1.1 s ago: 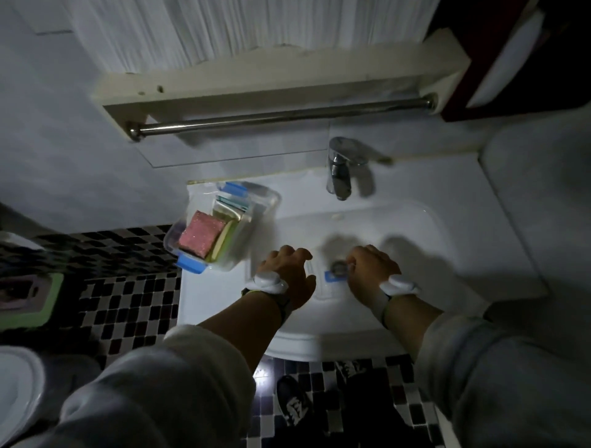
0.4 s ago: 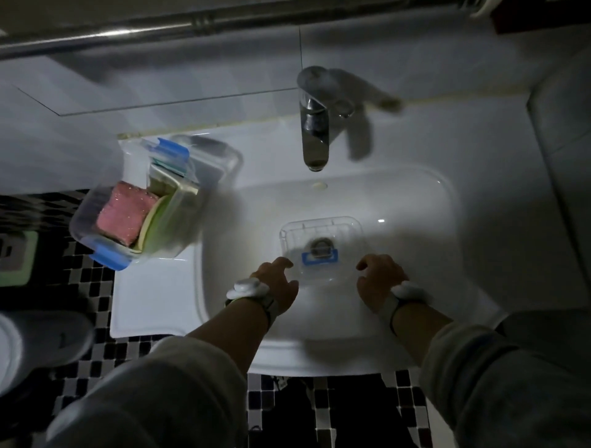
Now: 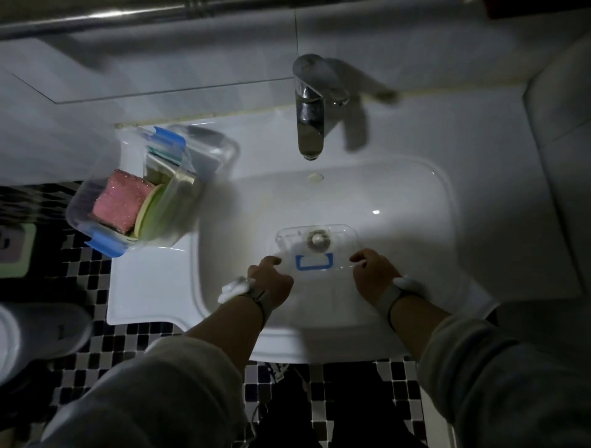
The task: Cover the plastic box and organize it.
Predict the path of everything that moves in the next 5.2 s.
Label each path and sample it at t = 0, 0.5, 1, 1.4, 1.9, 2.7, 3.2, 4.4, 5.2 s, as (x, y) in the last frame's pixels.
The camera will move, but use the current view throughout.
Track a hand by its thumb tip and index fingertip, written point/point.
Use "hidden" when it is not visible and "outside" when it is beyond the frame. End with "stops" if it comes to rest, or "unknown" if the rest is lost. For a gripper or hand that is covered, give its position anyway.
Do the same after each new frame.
clear plastic lid with blue handle: (317, 257) (307, 260) (269, 232) (243, 220) (199, 200) (167, 197) (165, 193) (165, 203) (163, 201)
clear plastic box with blue latches holding sponges: (138, 195) (138, 195) (138, 195) (138, 195) (138, 195) (138, 195) (138, 195) (138, 210) (132, 210)
left hand: (286, 277)/(279, 258) (258, 269)/(259, 259) (203, 246)/(199, 232) (170, 241)/(160, 244) (110, 249)/(95, 239) (80, 233)/(93, 237) (89, 221)/(95, 228) (86, 231)/(87, 247) (78, 232)/(75, 238)
right hand: (357, 266)/(350, 261) (358, 251)/(347, 248) (311, 214)/(301, 203) (279, 195)/(278, 179) (230, 166)/(207, 135) (173, 147)/(160, 130) (162, 140)/(149, 125) (165, 163)/(175, 165) (169, 170)/(183, 171)

